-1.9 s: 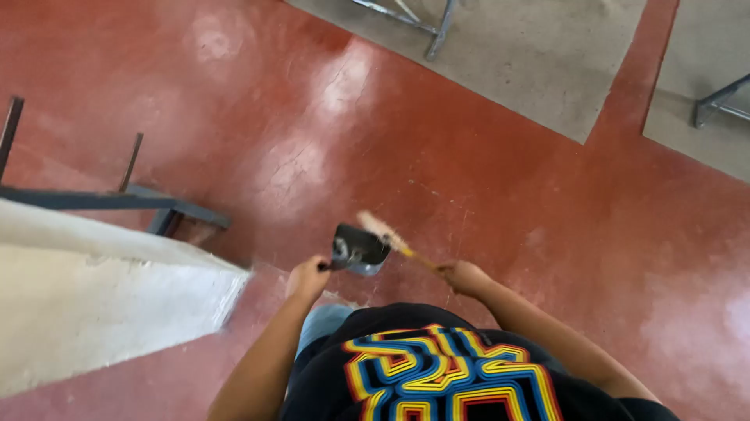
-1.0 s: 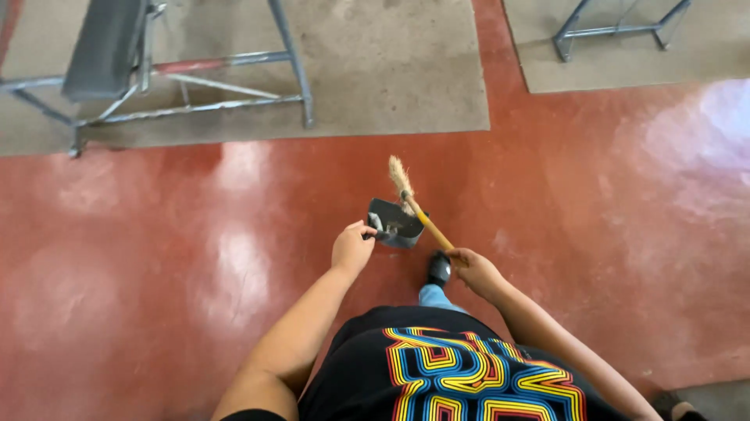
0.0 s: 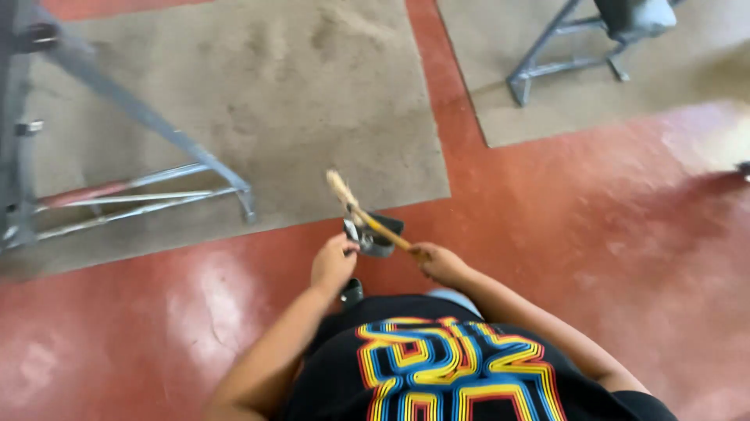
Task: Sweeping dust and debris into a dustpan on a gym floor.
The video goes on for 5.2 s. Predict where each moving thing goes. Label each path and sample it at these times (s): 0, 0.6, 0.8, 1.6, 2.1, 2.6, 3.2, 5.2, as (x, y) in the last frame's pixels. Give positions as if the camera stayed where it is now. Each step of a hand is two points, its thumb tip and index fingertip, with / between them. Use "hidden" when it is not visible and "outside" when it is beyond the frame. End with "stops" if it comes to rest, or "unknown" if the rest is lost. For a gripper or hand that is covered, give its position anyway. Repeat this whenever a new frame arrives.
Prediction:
broom with yellow wooden handle: (357, 212) (471, 98) (481, 66) (474, 9) (473, 31) (470, 60) (491, 89) (539, 145)
black long-handled dustpan: (374, 237) (457, 116) (472, 89) (484, 47) (480, 57) (481, 85) (495, 121) (548, 169)
left hand: (354, 254)/(359, 250) (438, 133)/(439, 127) (456, 109)/(457, 106) (505, 83)/(502, 82) (526, 89)/(520, 86) (521, 117)/(518, 116) (528, 161)/(525, 159) (575, 186)/(572, 184)
right hand: (426, 265)/(412, 251) (536, 154)/(526, 157) (546, 117)/(529, 114) (513, 28)/(516, 30) (523, 33)/(516, 35) (515, 76)/(515, 77) (534, 106)/(532, 108) (593, 148)/(590, 150)

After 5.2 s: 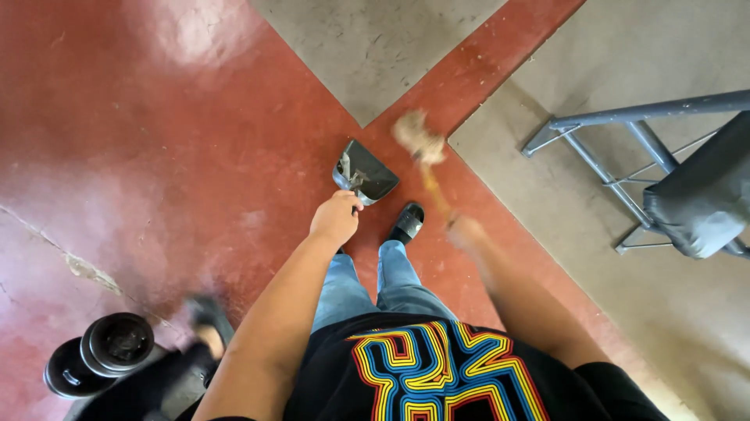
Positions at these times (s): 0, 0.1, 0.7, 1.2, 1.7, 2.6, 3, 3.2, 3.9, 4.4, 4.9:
broom with yellow wooden handle: (424, 166) (383, 190) (335, 139) (435, 156) (346, 208) (389, 197) (356, 216) (405, 181) (525, 101) (499, 117) (505, 13)
black long-handled dustpan: (362, 175) (350, 180) (299, 205) (295, 198) (311, 197) (319, 198) (308, 205) (326, 202) (453, 99) (457, 119) (454, 95)
left hand: (354, 214)/(360, 211) (346, 221)/(352, 218) (276, 263)/(283, 257) (285, 250)/(295, 249) (307, 235)/(315, 234) (301, 234)/(307, 234) (289, 243)/(295, 238) (306, 226)/(312, 222) (420, 159)/(425, 161) (421, 155)/(426, 156) (423, 135)/(428, 131)
right hand: (446, 223)/(449, 224) (431, 241)/(432, 236) (389, 199)/(384, 185) (460, 234)/(469, 229) (396, 293)/(401, 287) (400, 258)/(402, 250) (405, 287)/(408, 274) (448, 269)/(452, 256) (504, 169)/(510, 163) (572, 199)/(559, 190) (584, 94)/(576, 84)

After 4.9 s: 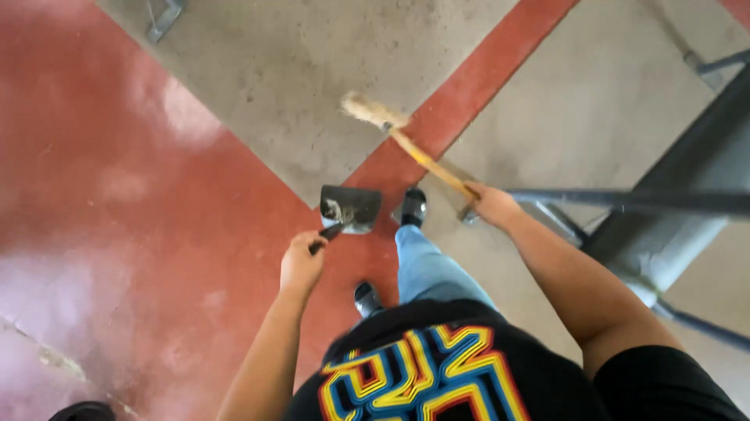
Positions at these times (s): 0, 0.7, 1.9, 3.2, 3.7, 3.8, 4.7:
broom with yellow wooden handle: (396, 136) (438, 119) (549, 43) outside outside outside outside
black long-handled dustpan: (348, 212) (446, 94) (523, 35) outside outside outside outside
left hand: (321, 248)/(326, 243) (422, 148)/(427, 149) (463, 50)/(473, 52) outside outside outside outside
right hand: (469, 199)/(467, 187) (499, 171)/(492, 165) (528, 132)/(534, 131) outside outside outside outside

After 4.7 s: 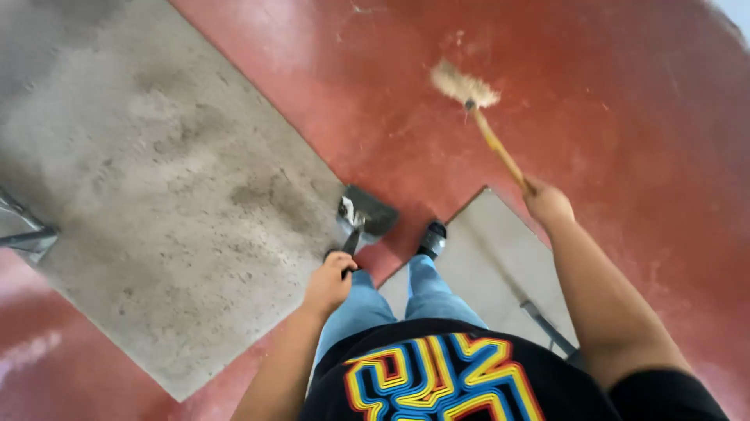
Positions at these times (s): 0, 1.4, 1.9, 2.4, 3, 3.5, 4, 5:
broom with yellow wooden handle: (476, 115) (407, 211) (382, 124) (320, 5) outside outside outside outside
black long-handled dustpan: (363, 216) (378, 213) (346, 167) (270, 84) outside outside outside outside
left hand: (349, 276)/(354, 273) (361, 238)/(359, 231) (309, 200)/(308, 192) (251, 129)/(251, 128) (166, 16)/(166, 25) outside outside outside
right hand: (524, 196)/(522, 186) (477, 236)/(474, 232) (439, 191)/(442, 176) (413, 82)/(418, 72) outside outside outside outside

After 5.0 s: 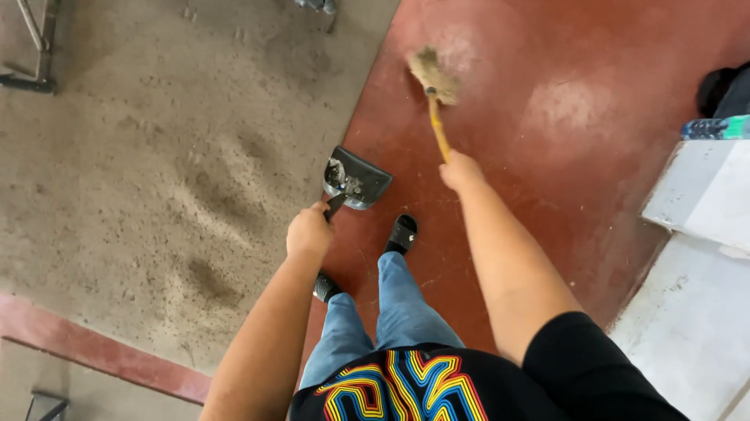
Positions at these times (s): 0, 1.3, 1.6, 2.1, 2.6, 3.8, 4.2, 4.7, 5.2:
broom with yellow wooden handle: (432, 102) (370, 261) (418, 276) (514, 298) (615, 379) (742, 328) outside outside (718, 279)
black long-handled dustpan: (354, 181) (323, 248) (357, 271) (488, 291) (632, 341) (741, 274) outside outside outside
left hand: (329, 223)/(327, 212) (296, 287)/(298, 278) (309, 297)/(315, 287) (437, 292)/(445, 287) (596, 314)/(603, 313) (742, 242)/(743, 246) (748, 254)/(748, 255) (748, 253)/(748, 255) outside
right hand: (442, 170)/(449, 158) (411, 354)/(421, 327) (433, 382)/(447, 359) (493, 387)/(503, 368) (556, 416)/(558, 409) (680, 345)/(672, 341) (717, 360)/(710, 352) (709, 342)/(694, 339) (675, 313)/(669, 314)

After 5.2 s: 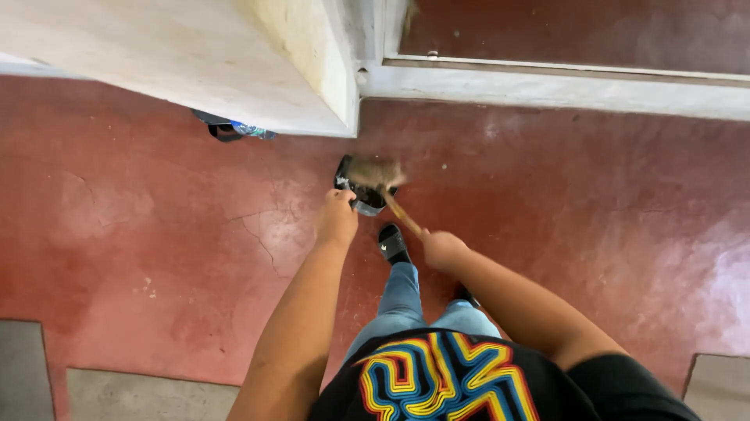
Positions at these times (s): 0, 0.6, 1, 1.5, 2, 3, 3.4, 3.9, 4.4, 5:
broom with yellow wooden handle: (386, 194) (382, 213) (425, 193) (407, 176) (307, 195) (270, 220) (249, 176) (250, 253) (193, 245) (65, 239)
black long-handled dustpan: (364, 192) (363, 199) (347, 226) (286, 246) (263, 240) (219, 251) (211, 255) (212, 272) (201, 271) (104, 255)
left hand: (353, 211)/(352, 201) (341, 230)/(338, 219) (318, 289)/(314, 281) (266, 285)/(264, 277) (258, 269)/(261, 259) (213, 303)/(214, 292) (224, 292)/(228, 281) (214, 293)/(213, 284) (188, 290)/(184, 282) (115, 293)/(113, 287)
right hand: (428, 247)/(433, 223) (444, 268)/(436, 245) (483, 276)/(482, 250) (416, 236)/(420, 230) (363, 270)/(366, 250) (315, 255)/(322, 242) (302, 229)/(312, 216) (353, 274)/(348, 257) (285, 229)/(273, 214) (167, 217)/(167, 202)

